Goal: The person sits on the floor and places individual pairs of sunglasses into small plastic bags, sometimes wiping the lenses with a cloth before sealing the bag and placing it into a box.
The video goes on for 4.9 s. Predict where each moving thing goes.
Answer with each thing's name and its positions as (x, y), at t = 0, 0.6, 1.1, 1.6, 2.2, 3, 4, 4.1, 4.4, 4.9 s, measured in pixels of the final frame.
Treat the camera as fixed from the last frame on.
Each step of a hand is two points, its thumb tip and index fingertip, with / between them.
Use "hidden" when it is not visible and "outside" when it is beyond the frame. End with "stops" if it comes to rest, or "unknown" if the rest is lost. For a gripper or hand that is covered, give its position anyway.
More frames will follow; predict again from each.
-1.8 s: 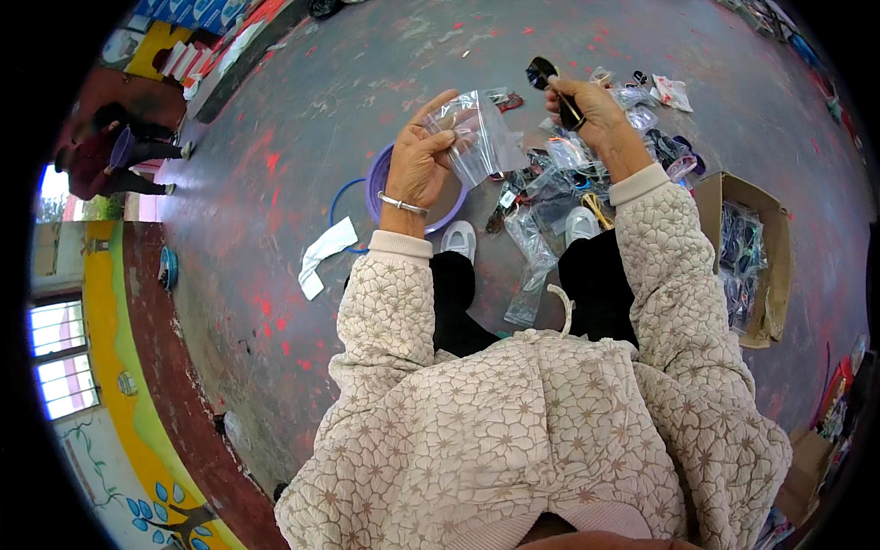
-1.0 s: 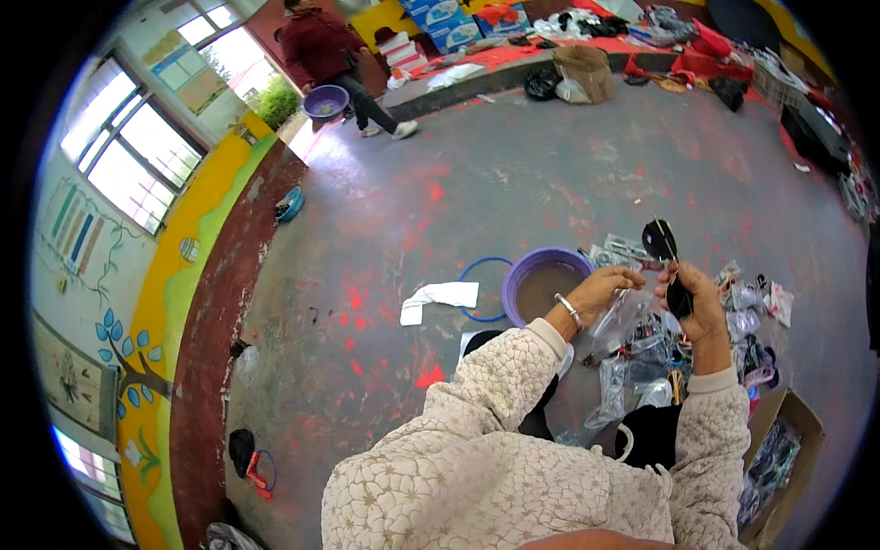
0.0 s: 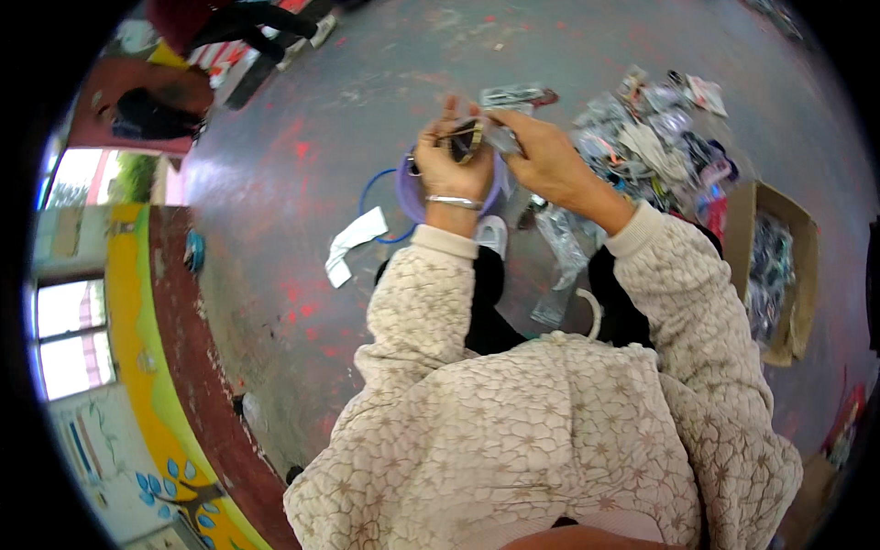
gold-framed mirrored aviator sunglasses: (448, 147) (421, 139) (460, 127) (483, 140) (522, 139) (475, 141) (480, 148) stops
clear plastic zip bag: (498, 148) (498, 106) (519, 149) (561, 164) (563, 172) (524, 143) (519, 145) (521, 145) (528, 163) (526, 148)
left hand: (436, 126)/(447, 101) (444, 107)/(455, 98) (495, 123)/(492, 127) (521, 129)/(517, 134) (533, 128)/(527, 129) (507, 123)/(491, 123) (515, 134)/(516, 139) (517, 130)/(517, 136) (507, 116)/(508, 121) (511, 126)/(516, 129)
right hand: (511, 155)/(496, 113) (523, 110)/(522, 134) (533, 94)/(536, 86) (556, 110)/(564, 114) (535, 110)/(543, 125) (533, 119)/(536, 127) (524, 138)/(534, 145) (524, 133)/(537, 141) (520, 118)/(525, 129) (524, 122)/(531, 133)

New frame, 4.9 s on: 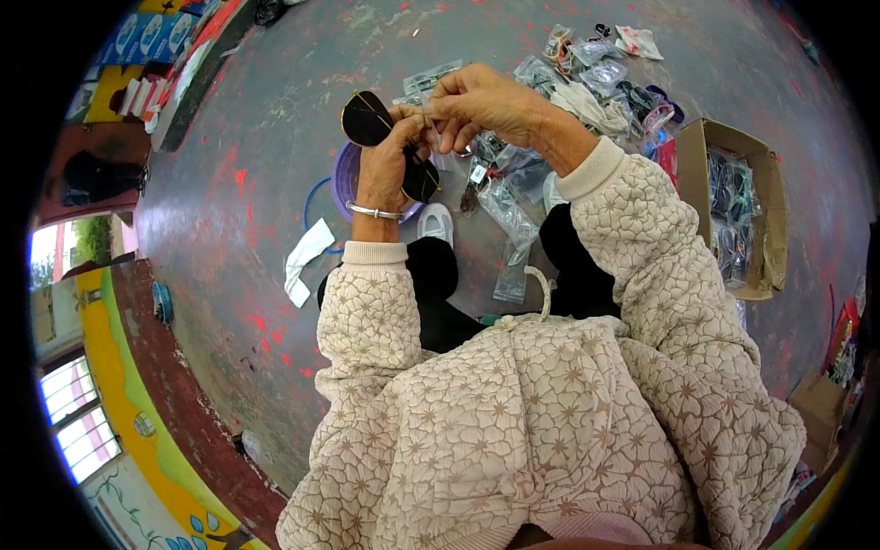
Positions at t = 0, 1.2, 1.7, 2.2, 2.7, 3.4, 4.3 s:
gold-framed mirrored aviator sunglasses: (390, 146) (407, 135) (403, 146) (411, 129) (409, 127) (401, 127) (418, 169)
clear plastic zip bag: (437, 135) (451, 129) (453, 136) (446, 139) (448, 138) (430, 112) (454, 113)
left hand: (418, 116)/(424, 117) (427, 121)/(428, 127) (429, 111)/(431, 119) (439, 120)/(436, 125) (434, 119)/(433, 125) (411, 115)/(409, 128) (443, 153)/(448, 153)
right hand: (429, 108)/(439, 118) (438, 97)/(447, 103) (442, 112)/(448, 117) (444, 115)/(451, 113) (441, 114)/(447, 112) (450, 115)/(456, 112) (465, 67)/(472, 65)

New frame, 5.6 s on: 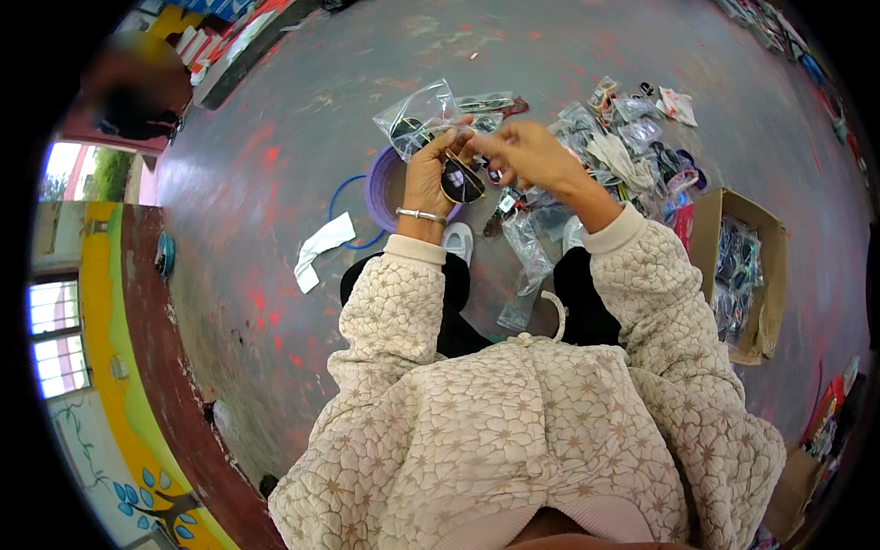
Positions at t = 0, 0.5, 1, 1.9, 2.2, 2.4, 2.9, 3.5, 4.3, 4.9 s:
gold-framed mirrored aviator sunglasses: (437, 158) (438, 147) (471, 136) (499, 151) (511, 140) (493, 182) (490, 175) (480, 179) (511, 156) (444, 160)
clear plastic zip bag: (419, 117) (418, 111) (455, 117) (489, 131) (504, 123) (493, 155) (490, 151) (483, 163) (517, 139) (445, 154)
left hand: (449, 130)/(457, 123) (437, 111)/(460, 115) (457, 137)/(472, 155) (457, 131)/(473, 160) (461, 129)/(452, 110) (464, 127)/(469, 131) (468, 124)/(476, 125) (473, 140)/(474, 144) (511, 168)/(519, 159) (442, 155)/(447, 148)
right hand: (475, 143)/(491, 161) (472, 158)/(472, 174) (496, 141)/(505, 159) (508, 127)/(509, 121) (512, 113)/(516, 122) (506, 121)/(504, 122) (504, 118)/(505, 123) (491, 142)/(494, 136) (527, 72)/(528, 79) (631, 158)/(631, 158)

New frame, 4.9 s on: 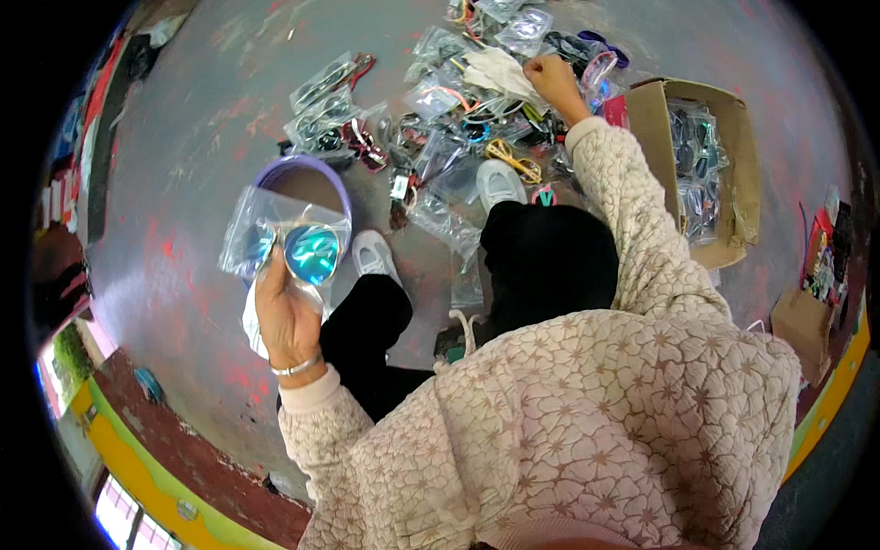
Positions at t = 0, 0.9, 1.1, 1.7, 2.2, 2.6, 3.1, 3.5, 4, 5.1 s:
gold-framed mirrored aviator sunglasses: (286, 250) (328, 218) (382, 252) (335, 232) (240, 255) (271, 241) (274, 247) (300, 261) (326, 211) (723, 212)
clear plastic zip bag: (283, 242) (316, 197) (330, 147) (284, 197) (225, 239) (245, 224) (243, 219) (299, 240) (321, 193) (725, 207)
off-white wiping cloth: (500, 74) (529, 43) (367, 202) (305, 129) (336, 172) (369, 218) (384, 175) (280, 130) (446, 66) (487, 90)
left hand: (280, 250)/(281, 230) (355, 237)/(305, 172) (390, 243)/(346, 163) (249, 216)/(271, 183) (188, 274)/(185, 245) (198, 257)/(211, 216) (264, 237)/(263, 206) (299, 240)/(292, 211) (325, 197)/(332, 179) (393, 208)/(402, 185)
right hand: (527, 72)/(527, 70) (541, 29)/(524, 20) (331, 145)/(325, 128) (256, 211)/(255, 188) (322, 272)/(313, 260) (287, 225)/(293, 218) (312, 159)/(325, 132) (278, 147)/(289, 117) (452, 73)/(464, 51) (733, 219)/(727, 214)

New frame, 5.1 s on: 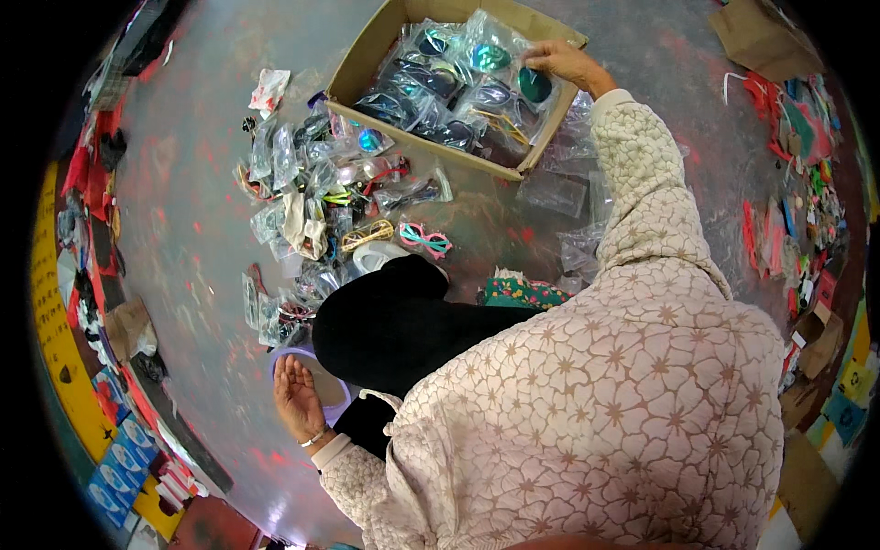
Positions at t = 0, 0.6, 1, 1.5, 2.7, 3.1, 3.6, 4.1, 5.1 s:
gold-framed mirrored aviator sunglasses: (510, 70) (502, 94) hidden hidden hidden hidden hidden hidden hidden
clear plastic zip bag: (506, 63) (498, 90) (466, 76) hidden hidden hidden hidden hidden hidden
clear plastic zip bag: hidden hidden hidden hidden (301, 374) (301, 372) (296, 369) (309, 356) (260, 396)
left hand: (281, 375)/(281, 356) (282, 373)/(284, 358) (277, 399)/(276, 385) (271, 430)/(272, 412) (305, 391)/(302, 380) (297, 391)/(296, 392) (291, 403)/(296, 402) (304, 382)/(295, 378) (251, 404)/(259, 392)
right hand: (522, 62)/(518, 64) (507, 101)/(493, 70) (488, 86)/(462, 62) (318, 288)/(308, 288) (290, 347)/(307, 357) (289, 339)/(291, 342) (285, 328)/(291, 331) (293, 360)/(303, 347) (241, 393)/(250, 393)

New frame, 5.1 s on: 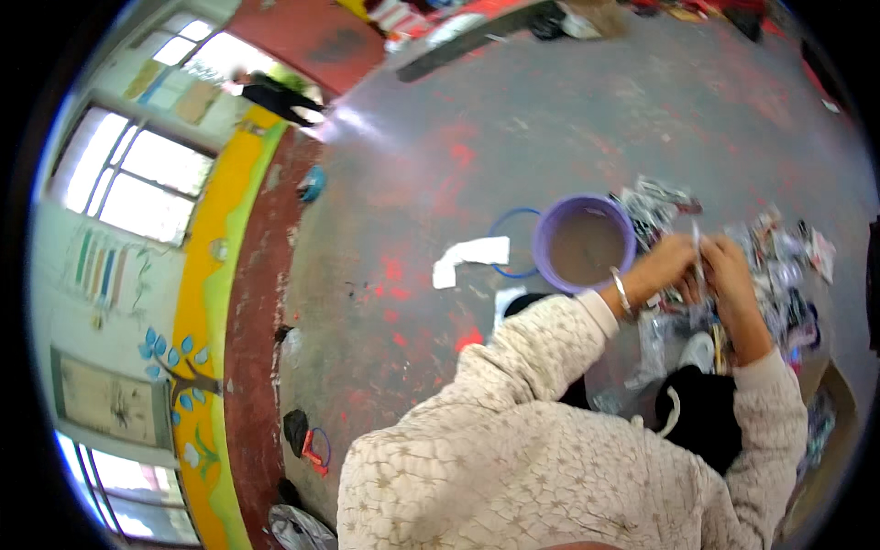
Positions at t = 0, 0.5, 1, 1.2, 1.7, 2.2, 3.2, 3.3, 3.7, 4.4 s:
clear plastic zip bag: (697, 264) (668, 244) (671, 246) (677, 241) (673, 238) (668, 252) stops
left hand: (694, 250)/(700, 265) (667, 233)/(672, 251) (667, 236)/(670, 251) (663, 228)/(668, 244) (670, 234)/(674, 246) (668, 230)/(664, 241) (664, 230)/(667, 244) (664, 231)/(669, 244) (661, 233)/(669, 244) (669, 231)/(670, 245)
right hand: (700, 237)/(698, 250) (672, 232)/(671, 238) (681, 237)/(681, 236) (687, 235)/(684, 238) (674, 249)/(672, 250) (672, 235)/(673, 234) (669, 243)/(667, 242) (671, 245)/(668, 243) (678, 240)/(672, 243) (678, 240)/(677, 239)

